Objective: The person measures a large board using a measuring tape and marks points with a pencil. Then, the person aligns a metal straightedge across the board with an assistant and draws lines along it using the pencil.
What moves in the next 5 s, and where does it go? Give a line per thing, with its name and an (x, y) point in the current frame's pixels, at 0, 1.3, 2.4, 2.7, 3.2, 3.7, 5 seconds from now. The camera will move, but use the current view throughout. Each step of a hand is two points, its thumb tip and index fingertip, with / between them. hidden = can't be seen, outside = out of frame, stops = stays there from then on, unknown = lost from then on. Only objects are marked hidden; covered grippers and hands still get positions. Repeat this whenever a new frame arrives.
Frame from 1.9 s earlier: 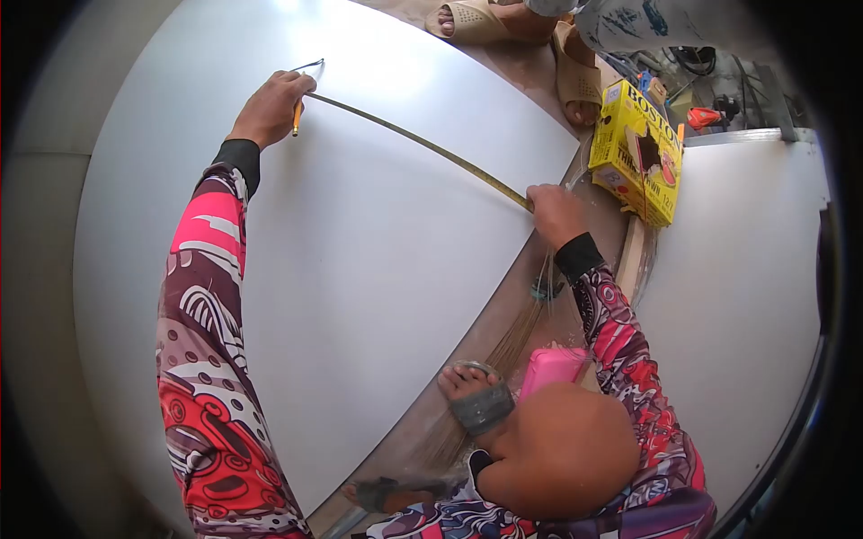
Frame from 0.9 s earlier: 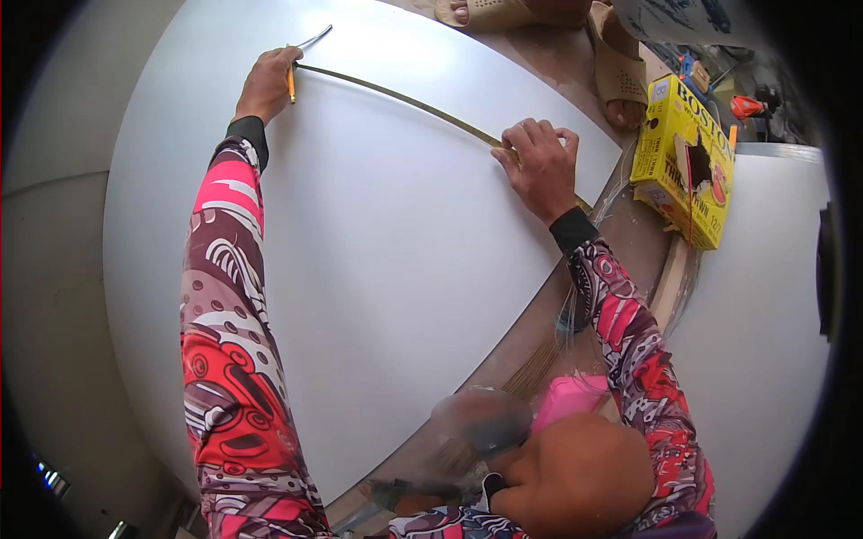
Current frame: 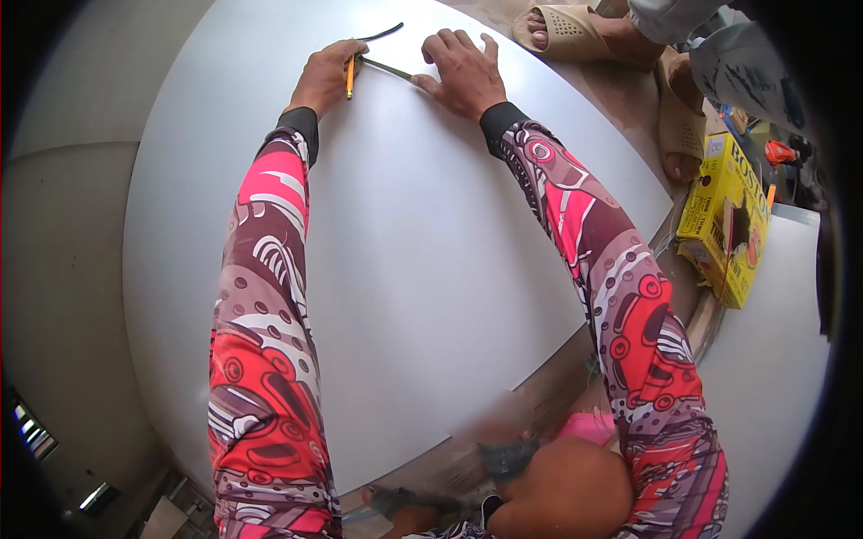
green tape measure: (352, 59) (328, 41) (356, 35) (355, 33) (355, 33) (357, 33) (380, 43)
orange pencil: (351, 75) (337, 68) (337, 56) (336, 56) (339, 56) (340, 56) (404, 381)
left hand: (356, 62)/(364, 48) (330, 48)/(337, 28) (379, 57)/(363, 63) (377, 56)/(361, 61) (379, 57)/(363, 60) (378, 56)/(362, 60) (418, 350)/(419, 347)
right hand: (419, 76)/(433, 58) (400, 74)/(384, 53) (406, 68)/(387, 49) (404, 67)/(385, 48) (402, 65)/(385, 48) (402, 65)/(385, 48) (411, 59)/(397, 55)

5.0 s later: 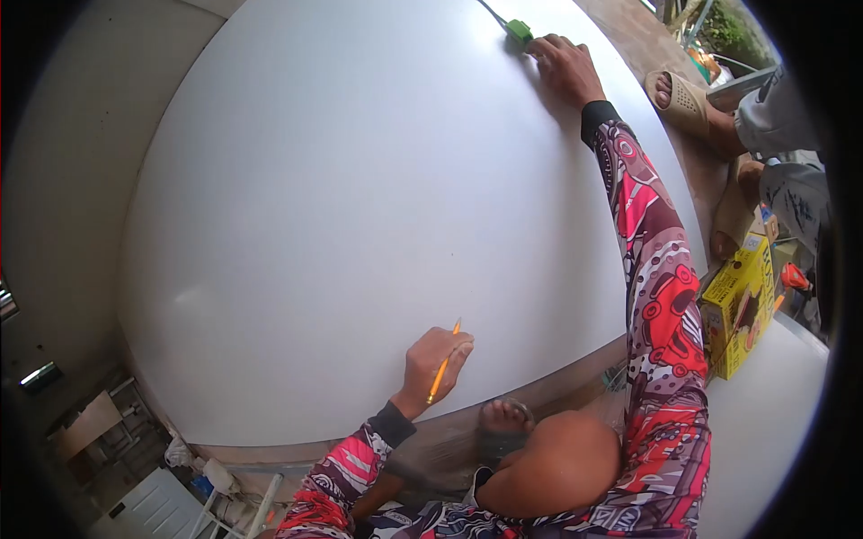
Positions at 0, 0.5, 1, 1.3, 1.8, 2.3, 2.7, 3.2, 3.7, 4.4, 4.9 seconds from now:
green tape measure: (519, 32) (339, 92) (191, 219) (218, 266) (241, 287) (238, 209) (225, 202) (209, 210) (208, 213) stops
orange pencil: (442, 367) (397, 352) (329, 381) (311, 384) (303, 380) (277, 387) (244, 340) (213, 258) stops
left hand: (468, 337)/(469, 334) (420, 352)/(402, 320) (335, 369)/(315, 361) (309, 370)/(306, 373) (301, 367)/(298, 370) (269, 362)/(264, 352) (233, 312)/(235, 306) (211, 238)/(215, 248) stops
right hand: (541, 58)/(529, 49) (348, 113)/(340, 91) (218, 202)/(214, 189) (204, 217)/(199, 214) (191, 204)/(189, 195) (217, 194)/(209, 179) (216, 196)/(209, 184) (217, 208)/(203, 195) stops

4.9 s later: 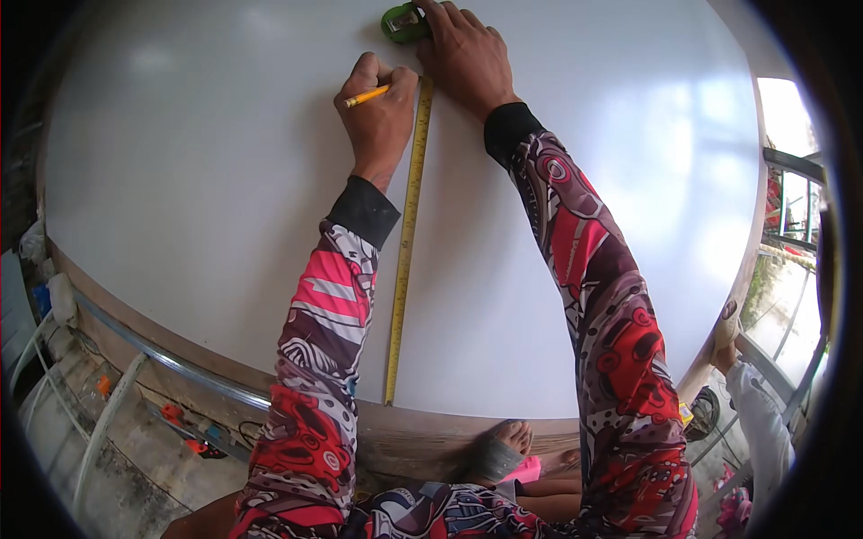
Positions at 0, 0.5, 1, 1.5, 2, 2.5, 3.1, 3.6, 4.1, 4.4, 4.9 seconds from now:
green tape measure: (405, 23) (406, 28) (405, 29) (404, 31) (404, 29) (416, 34) (364, 104) (441, 157) (383, 416) (384, 421) (369, 415)
orange pencil: (367, 96) (369, 98) (373, 99) (372, 103) (371, 104) (220, 372) hidden hidden hidden hidden (158, 323)
long metal straightedge: (182, 367) (182, 367) (182, 367) (182, 367) (182, 367) (182, 367) (182, 367) (137, 336) (119, 332) (114, 343) (143, 243)
left hand: (402, 72)/(384, 89) (403, 75)/(386, 93) (405, 76)/(387, 94) (402, 78)/(387, 95) (400, 79)/(384, 97) (255, 365)/(250, 357) (180, 341)/(181, 342) (174, 336)/(172, 335) (170, 366)/(165, 366) (165, 393)/(160, 395) (165, 298)/(157, 300)
right hand: (431, 41)/(429, 4) (429, 45)/(428, 8) (429, 47)/(429, 10) (428, 49)/(427, 13) (428, 48)/(428, 7) (437, 54)/(422, 14) (372, 127)/(365, 88) (441, 182)/(444, 147) (394, 418)/(373, 405) (392, 427)/(373, 418) (281, 317)/(284, 301)

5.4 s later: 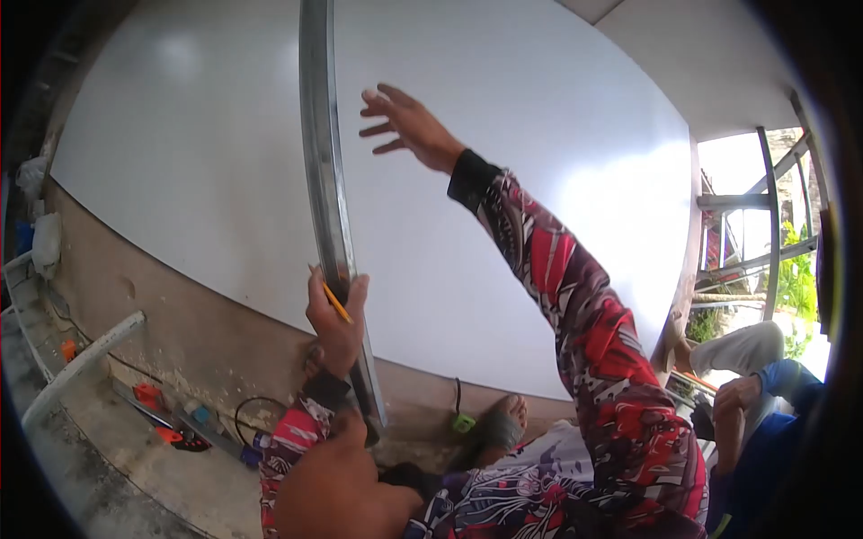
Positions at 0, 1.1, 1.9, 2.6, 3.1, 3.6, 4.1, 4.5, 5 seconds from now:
orange pencil: (333, 298) (362, 368) (386, 369) (370, 385) hidden hidden hidden hidden hidden
long metal straightedge: (325, 175) (417, 233) (444, 275) (459, 325) (479, 334) (478, 315) (465, 307) (473, 277) (487, 244)
angle grinder with yellow disc: hidden (371, 473) (371, 473) (371, 473) (371, 473) (372, 473) (264, 452) (223, 438) (214, 418)
left hand: (364, 278)/(339, 268) (392, 378)/(365, 352) (403, 372)/(382, 362) (385, 394)/(370, 383) (270, 336)/(260, 325) (258, 326)/(249, 324) (264, 341)/(259, 334) (262, 335)/(251, 330) (265, 333)/(254, 331)
right hand: (364, 95)/(382, 91) (431, 183)/(435, 182) (470, 193)/(474, 197) (497, 205)/(489, 184) (505, 200)/(507, 188) (513, 198)/(508, 185) (503, 202)/(492, 201) (492, 192)/(485, 192) (508, 186)/(504, 204)

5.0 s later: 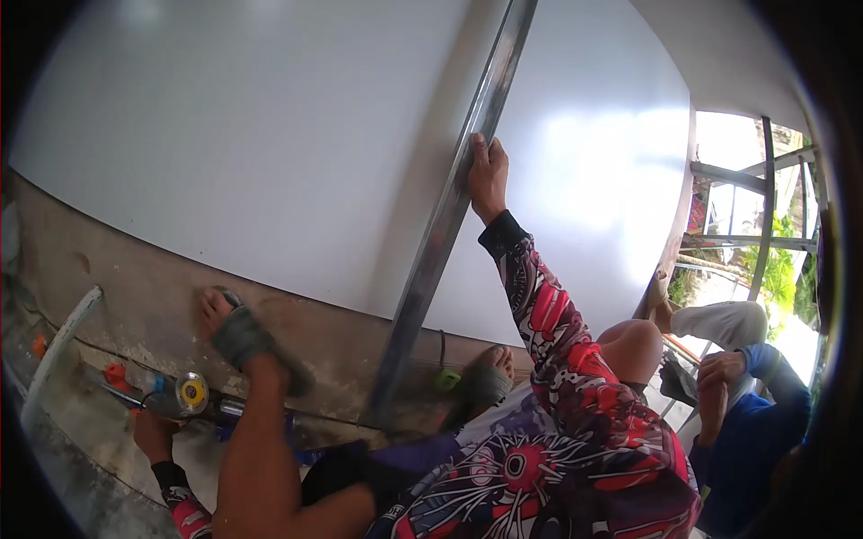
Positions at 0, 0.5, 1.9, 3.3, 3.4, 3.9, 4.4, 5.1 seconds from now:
orange pencil: hidden (337, 303) (360, 311) stops
long metal straightedge: (456, 195) (436, 180) (405, 206) (422, 156) (419, 159) (425, 156) (432, 138) (431, 143)
left hand: (224, 302)/(213, 301) (353, 309)/(330, 295) (355, 307)/(346, 301) (350, 303)/(347, 296) stops
right hand: (478, 134)/(474, 154) (461, 116)/(463, 141) (457, 93)/(469, 51) (457, 95)/(474, 51) (457, 96)/(472, 53) (463, 94)/(474, 52) (438, 133)/(479, 97) (459, 93)/(487, 50)

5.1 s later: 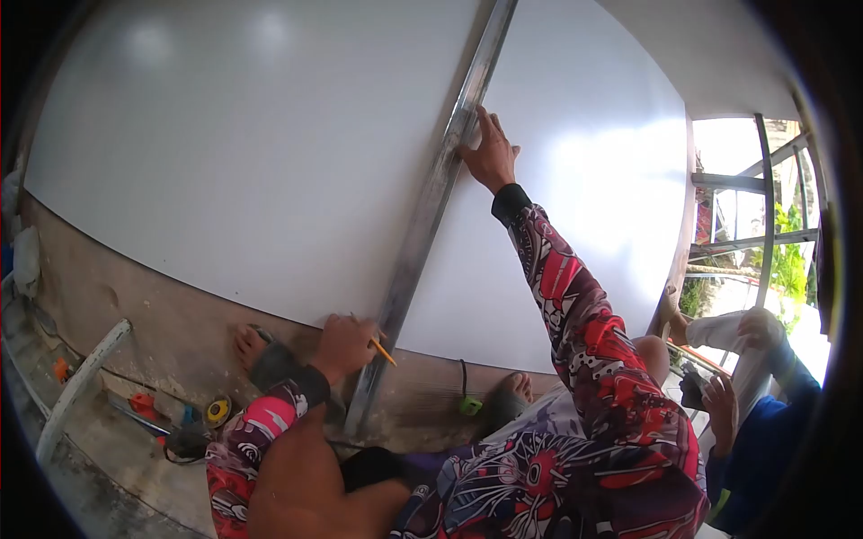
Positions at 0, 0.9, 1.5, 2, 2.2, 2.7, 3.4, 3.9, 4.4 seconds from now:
long metal straightedge: (437, 195) (430, 204) (424, 220) (416, 252) (416, 253) (414, 249) (433, 205) stops
right hand: (458, 147)/(479, 105) (458, 148)/(465, 112) stops

